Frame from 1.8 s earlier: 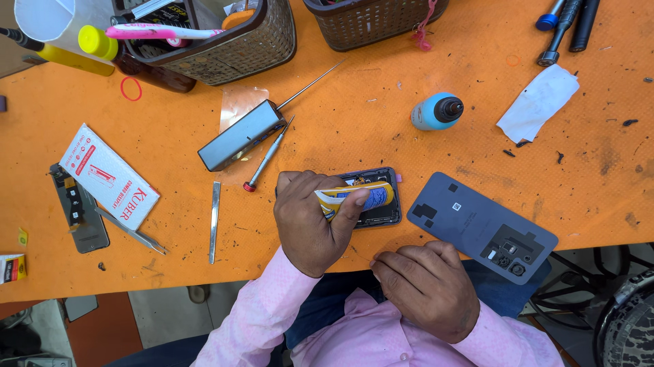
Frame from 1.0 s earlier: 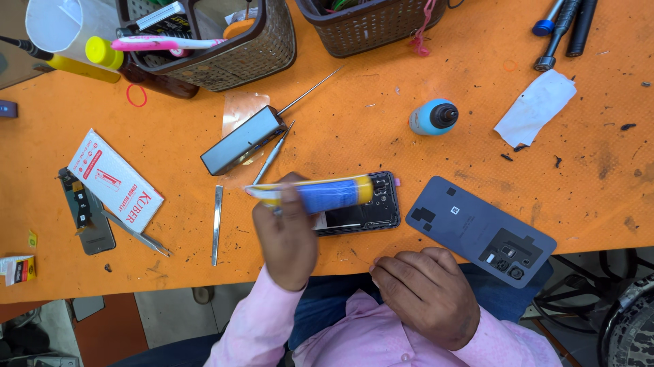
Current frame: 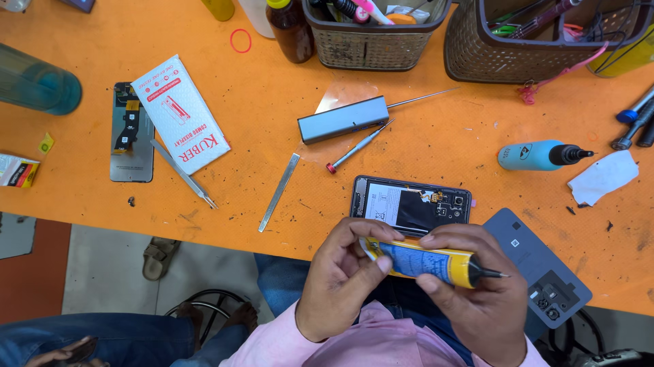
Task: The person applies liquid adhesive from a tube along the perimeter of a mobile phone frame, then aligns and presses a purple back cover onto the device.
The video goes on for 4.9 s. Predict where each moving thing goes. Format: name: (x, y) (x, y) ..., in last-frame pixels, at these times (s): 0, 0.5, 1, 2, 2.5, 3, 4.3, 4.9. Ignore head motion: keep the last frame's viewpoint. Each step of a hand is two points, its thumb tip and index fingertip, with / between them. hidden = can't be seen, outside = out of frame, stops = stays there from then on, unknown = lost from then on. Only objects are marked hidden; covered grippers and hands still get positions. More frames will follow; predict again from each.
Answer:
yellow and blue adhesive tube: (424, 263) (374, 243) (284, 186) stops
purple phone back cover with gray inner side: (531, 267) (531, 267) (535, 258) (485, 312) (421, 216) (423, 203) stops
left hand: (389, 261)/(387, 233) (382, 254)/(362, 226) (300, 191)/(273, 172) (453, 325)/(460, 312) (405, 249)/(420, 199) (413, 236)/(430, 185) stops
right hand: (424, 273)/(437, 244) (412, 285)/(432, 224) (533, 308)/(602, 245) (501, 329)/(491, 309) (514, 237)/(538, 198) (489, 227)/(526, 171) (478, 226)/(518, 168) (480, 224)/(516, 168)

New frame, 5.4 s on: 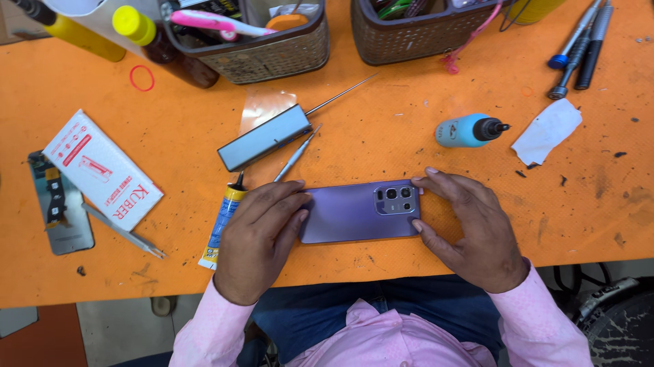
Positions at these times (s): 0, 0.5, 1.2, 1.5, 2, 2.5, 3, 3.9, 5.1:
mobile phone body: (359, 212) (359, 212) (359, 212) (359, 212) (359, 212) (359, 212) (359, 212) (367, 231) (361, 241)
purple phone back cover with gray inner side: (359, 212) (352, 213) (349, 214) (347, 215) (351, 215) (350, 217) (351, 214) (359, 236) (364, 245)
left hand: (304, 215)/(305, 195) (307, 220)/(304, 203) (304, 238)/(321, 218) (305, 243)/(321, 218) (311, 250)/(322, 219) (333, 258)/(324, 231) (334, 248)/(337, 217) (353, 290)/(338, 246) (355, 255)/(361, 239)
right hand: (418, 224)/(432, 168) (412, 224)/(421, 173) (370, 232)/(356, 201) (340, 243)/(329, 206) (386, 248)/(371, 200) (387, 233)/(359, 185) (385, 248)/(358, 187) (387, 252)/(363, 230) (387, 262)/(379, 224)

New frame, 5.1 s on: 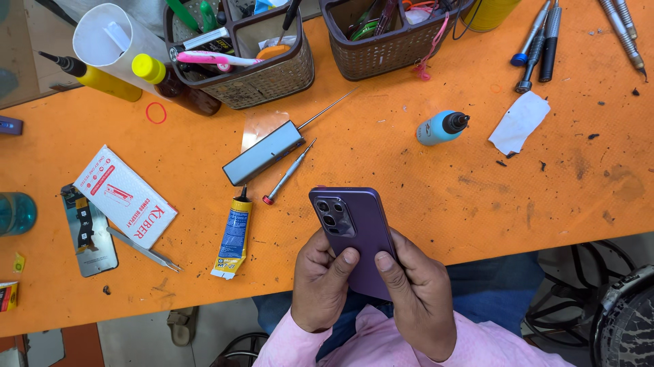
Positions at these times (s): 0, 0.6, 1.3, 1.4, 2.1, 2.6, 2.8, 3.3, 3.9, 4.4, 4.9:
mobile phone body: (360, 243) (382, 240) (381, 241) (375, 244) (366, 223) (368, 218) (368, 215) (371, 213) (379, 209) (379, 215) (379, 215)
purple phone back cover with gray inner side: (360, 243) (382, 240) (381, 241) (375, 244) (366, 223) (367, 218) (368, 215) (371, 213) hidden hidden hidden
left hand: (351, 252)/(357, 239) (342, 253)/(375, 240) (347, 260)/(372, 253) (343, 255)/(370, 253) (359, 251)/(365, 226) (360, 246)/(363, 218) (364, 241)/(365, 216) (365, 239)/(365, 212) (367, 234)/(367, 202) (372, 245)/(375, 213) (375, 254)/(371, 211)
right hand: (381, 255)/(372, 222) (415, 239)/(386, 217) (410, 246)/(384, 221) (402, 254)/(380, 223) (383, 263)/(375, 218) (379, 282)/(381, 235) (372, 288)/(382, 222) (400, 247)/(383, 228) (470, 203)/(469, 173) (454, 219)/(457, 179) (445, 226)/(449, 178)

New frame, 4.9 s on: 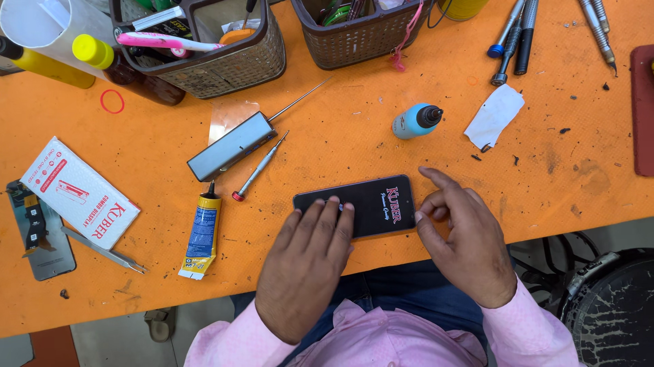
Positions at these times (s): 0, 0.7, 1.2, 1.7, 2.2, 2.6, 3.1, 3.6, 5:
left hand: (349, 249)/(344, 205) (383, 247)/(388, 182) (392, 229)/(393, 196) (386, 230)/(387, 193) (388, 231)/(388, 195) (391, 234)/(391, 196) (389, 238)/(395, 194) (390, 239)/(395, 189) (397, 238)/(392, 198)
right hand: (421, 219)/(425, 170) (411, 216)/(430, 167) (442, 235)/(430, 202) (435, 242)/(418, 208) (438, 245)/(419, 210) (430, 260)/(418, 212) (438, 246)/(416, 210) (429, 255)/(416, 213) (440, 239)/(418, 205)

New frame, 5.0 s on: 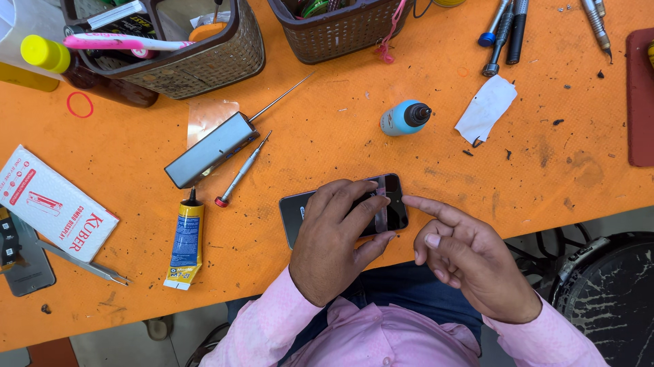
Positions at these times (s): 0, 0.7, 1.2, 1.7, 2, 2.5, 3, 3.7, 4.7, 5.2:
mobile phone body: (343, 211) (343, 211) (343, 211) (343, 211) (343, 211) (340, 216) (325, 218) (343, 236) (358, 243) (348, 227)
left hand: (389, 240)/(382, 199) (386, 240)/(384, 199) (383, 242)/(386, 195) (386, 242)/(382, 177) (364, 241)/(335, 175) (289, 261)/(264, 200) (302, 264)/(297, 218) (310, 313)/(280, 246) (321, 276)/(323, 253) (311, 261)/(358, 208)
right hand: (432, 238)/(410, 202) (424, 258)/(409, 202) (432, 252)/(412, 206) (431, 252)/(404, 216) (429, 233)/(438, 183) (355, 255)/(341, 181) (344, 244)/(329, 192) (374, 228)/(354, 209) (386, 240)/(390, 220) (349, 242)/(344, 200)

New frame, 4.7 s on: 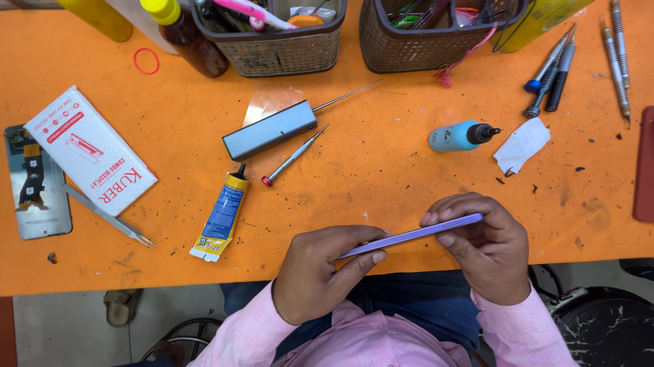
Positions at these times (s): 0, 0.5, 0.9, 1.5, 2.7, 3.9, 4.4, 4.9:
mobile phone body: (407, 236) (408, 217) (412, 213) (413, 219) (409, 215) (375, 241) (382, 212) (379, 207)
left hand: (380, 258)/(380, 238) (392, 235)/(418, 202) (377, 241)/(425, 205) (379, 253)/(426, 210) (381, 246)/(421, 205) (419, 219)/(397, 249) (379, 224)/(376, 189) (372, 246)/(382, 176)
right hand: (437, 236)/(446, 217) (416, 228)/(425, 187) (447, 206)/(467, 192) (448, 221)/(459, 214) (436, 212)/(453, 202) (437, 236)/(443, 208) (424, 242)/(431, 182) (420, 238)/(423, 176)

